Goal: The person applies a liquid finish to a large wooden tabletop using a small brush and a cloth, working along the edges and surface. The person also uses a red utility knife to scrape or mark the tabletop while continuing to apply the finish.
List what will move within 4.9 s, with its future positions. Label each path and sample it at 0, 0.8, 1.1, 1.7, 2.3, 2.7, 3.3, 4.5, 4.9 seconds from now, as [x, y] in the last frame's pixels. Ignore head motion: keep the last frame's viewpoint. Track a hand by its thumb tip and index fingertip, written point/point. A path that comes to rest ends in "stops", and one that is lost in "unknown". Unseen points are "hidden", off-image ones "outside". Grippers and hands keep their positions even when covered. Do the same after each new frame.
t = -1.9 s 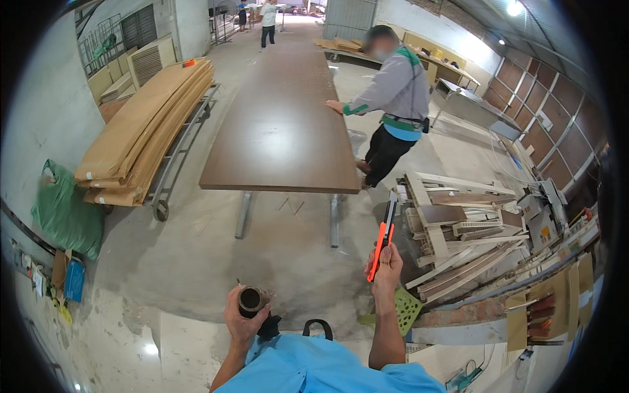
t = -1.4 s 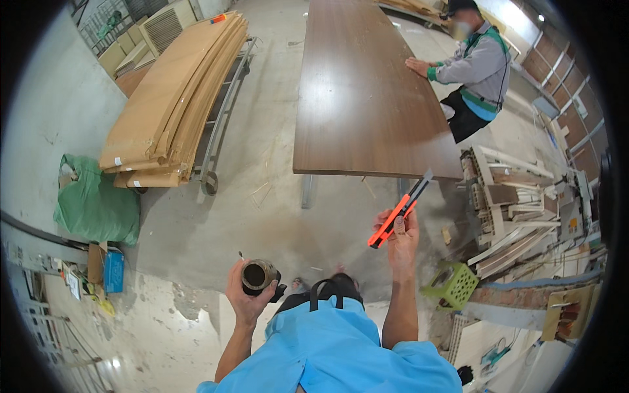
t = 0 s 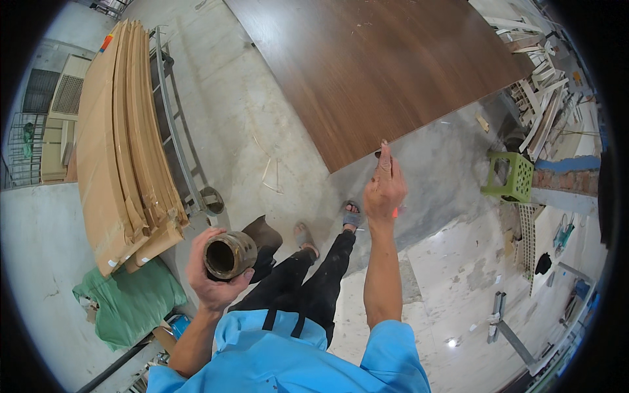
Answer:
red utility knife: [387, 185] [377, 200] [347, 205] [363, 192] [428, 148] [389, 187] [499, 100] [477, 135] [409, 172]
small jar of finish: [229, 254] [230, 254] [227, 252] [222, 252] [226, 247] [245, 251] [417, 210] [427, 213] [342, 266]
black cloth: [261, 246] [268, 244] [267, 250] [263, 249] [271, 243] [282, 245] [422, 188] [433, 179] [358, 236]
left hand: [250, 269]/[219, 234] [248, 267]/[218, 232] [245, 263]/[215, 231] [239, 262]/[210, 232] [242, 258]/[214, 227] [266, 266]/[232, 227] [429, 233]/[412, 183] [437, 232]/[420, 186] [360, 281]/[333, 243]
right hand: [378, 172]/[379, 145] [349, 186]/[344, 164] [336, 193]/[326, 169] [346, 182]/[343, 158] [425, 139]/[431, 117] [370, 169]/[367, 148] [498, 98]/[502, 83] [455, 119]/[456, 103] [382, 152]/[383, 135]

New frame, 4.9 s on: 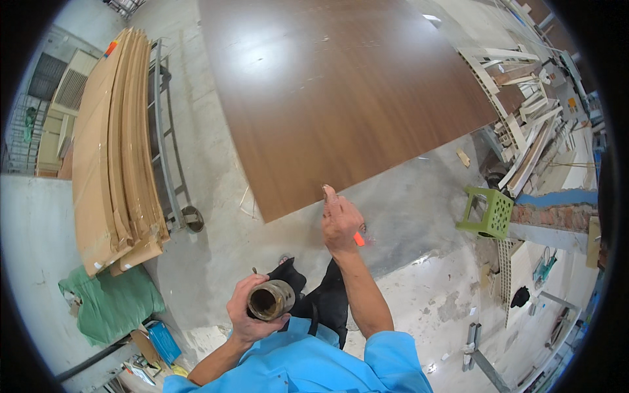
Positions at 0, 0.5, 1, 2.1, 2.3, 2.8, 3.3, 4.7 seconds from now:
red utility knife: [348, 222] [322, 224] [299, 225] [285, 109] [271, 82] [243, 28] [275, 84] [302, 136]
small jar of finish: [270, 300] [225, 320] [238, 316] [173, 254] [170, 250] [185, 247] [181, 237] [208, 291]
black cloth: [287, 277] [244, 301] [256, 300] [176, 244] [174, 219] [196, 219] [189, 209] [218, 277]
left hand: [288, 314]/[263, 281] [246, 331]/[217, 304] [257, 325]/[225, 300] [188, 254]/[160, 244] [181, 243]/[161, 246] [195, 240]/[175, 246] [190, 230]/[170, 236] [221, 285]/[193, 289]
right hand: [326, 201]/[324, 187] [259, 252]/[259, 249] [280, 217]/[291, 222] [264, 113]/[254, 108] [251, 102]/[243, 101] [228, 48]/[222, 51] [259, 117]/[250, 121] [285, 170]/[274, 169]

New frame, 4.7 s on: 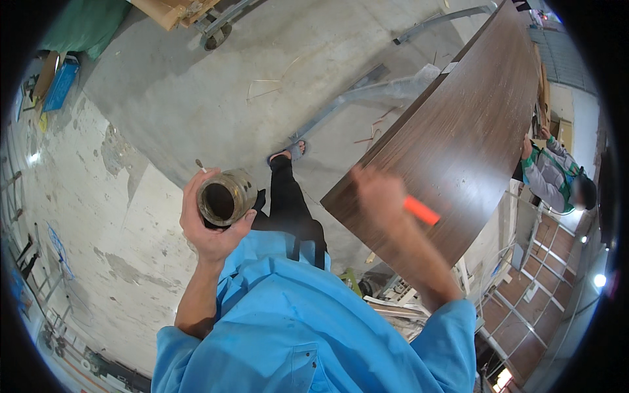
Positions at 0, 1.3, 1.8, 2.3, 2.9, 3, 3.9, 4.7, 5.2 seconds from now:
red utility knife: [401, 199] [410, 179] [465, 106] [451, 149] [399, 75] [404, 74] [376, 112] hidden hidden
small jar of finish: [226, 197] [231, 180] [304, 96] [360, 12] outside outside [491, 8] [491, 0] [490, 1]
black cloth: [258, 204] [263, 175] [335, 85] [377, 37] outside outside [463, 11] outside outside
left hand: [249, 210]/[208, 171] [252, 192]/[212, 156] [324, 115]/[290, 65] [365, 36]/outside outside outside [488, 8]/[496, 13] outside/[495, 6] outside/[495, 7]
right hand: [363, 184]/[360, 171] [377, 177]/[372, 163] [439, 81]/[440, 74] [454, 131]/[451, 140] [417, 72]/[417, 76] [424, 75]/[421, 78] [380, 120]/[390, 138] [436, 56]/[450, 70] [438, 66]/[448, 80]

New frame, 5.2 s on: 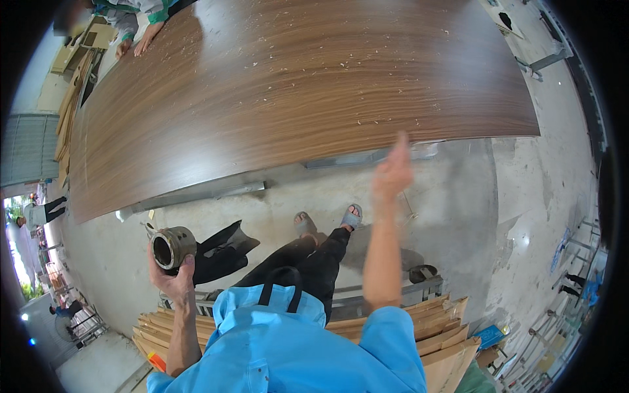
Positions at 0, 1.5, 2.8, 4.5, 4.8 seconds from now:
red utility knife: hidden [532, 168] hidden [231, 218] [240, 209]
small jar of finish: [173, 248] [326, 189] [143, 311] [99, 247] [104, 245]
black cloth: [222, 253] [378, 200] [162, 314] [114, 255] [123, 255]
left hand: [185, 254]/[161, 233] [347, 191]/[302, 166] [151, 312]/[134, 306] [104, 253]/[95, 236] [109, 251]/[100, 234]
right hand: [389, 153]/[399, 132] [539, 154]/[545, 145] [243, 184]/[230, 165] [227, 185]/[241, 184] [241, 173]/[247, 177]

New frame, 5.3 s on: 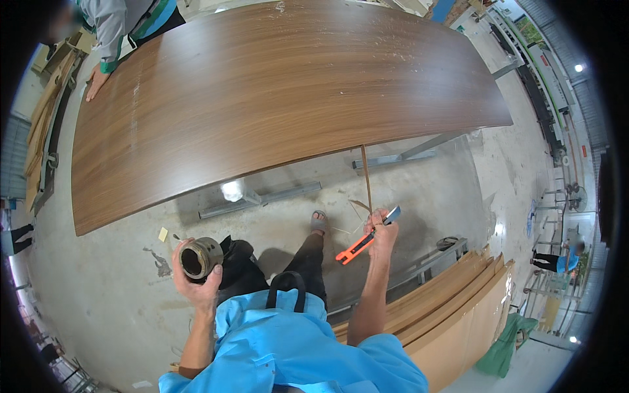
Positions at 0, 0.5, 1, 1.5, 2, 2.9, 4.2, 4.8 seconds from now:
red utility knife: [368, 238] [363, 265] [318, 219] [342, 170] [281, 214] [238, 219] [152, 245] [171, 223]
small jar of finish: [200, 258] [170, 277] [168, 280] [162, 288] [156, 289] [136, 298] [99, 283] [98, 288]
black cloth: [236, 259] [201, 284] [204, 284] [196, 285] [186, 289] [166, 297] [113, 283] [108, 285]
long thin brown edge strip: [368, 187] [362, 202] [352, 161] [352, 161] [352, 161] [352, 161] [352, 161] hidden
left hand: [216, 265]/[188, 244] [185, 284]/[158, 261] [182, 286]/[154, 266] [176, 292]/[151, 277] [166, 293]/[145, 279] [145, 301]/[127, 286] [105, 288]/[94, 274] [103, 292]/[95, 280]
right hand: [374, 211]/[374, 215] [387, 243]/[381, 248] [320, 184]/[322, 188] [337, 161]/[343, 144] [266, 193]/[262, 172] [227, 192]/[225, 173] [143, 228]/[133, 213] [170, 216]/[171, 201]

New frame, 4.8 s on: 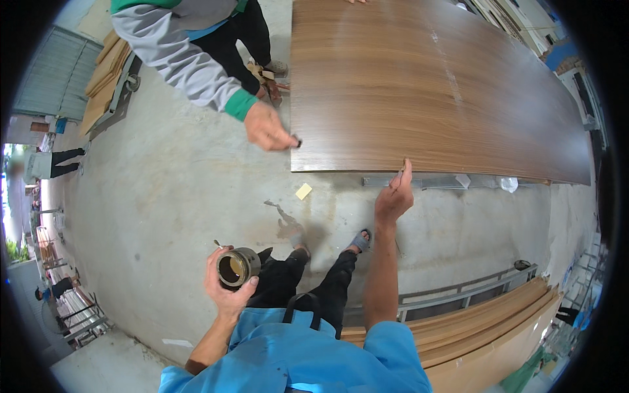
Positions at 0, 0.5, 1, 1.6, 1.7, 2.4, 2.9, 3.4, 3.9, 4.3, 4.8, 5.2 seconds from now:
red utility knife: [399, 187] [316, 205] [312, 214] [316, 228] [349, 220] [524, 194] [577, 297] hidden [487, 287] [493, 306] [538, 291] [572, 269]
small jar of finish: [238, 267] [229, 267] [228, 266] [229, 261] [234, 255] [348, 249] [328, 284] [214, 374] [250, 340] [497, 254] [571, 216] [594, 211]
black cloth: [265, 263] [259, 258] [256, 257] [263, 271] [266, 271] [380, 261] [382, 276] [251, 373] [290, 343] [490, 281] [568, 232] [590, 224]
long thin brown edge strip: hidden hidden hidden hidden hidden [543, 176] [571, 288] [530, 94] [452, 299] [480, 277] hidden hidden
left hand: [256, 277]/[227, 250] [246, 274]/[219, 250] [245, 272]/[218, 252] [245, 267]/[219, 245] [249, 261]/[223, 238] [365, 252]/[336, 233] [346, 283]/[316, 275] [219, 370]/[204, 369] [270, 337]/[232, 331] [499, 260]/[500, 239] [570, 225]/[573, 205] [592, 219]/[595, 206]
right hand: [401, 177]/[409, 160] [297, 186]/[290, 162] [292, 189]/[292, 172] [294, 209]/[289, 189] [342, 206]/[349, 189] [535, 169]/[534, 172] unknown

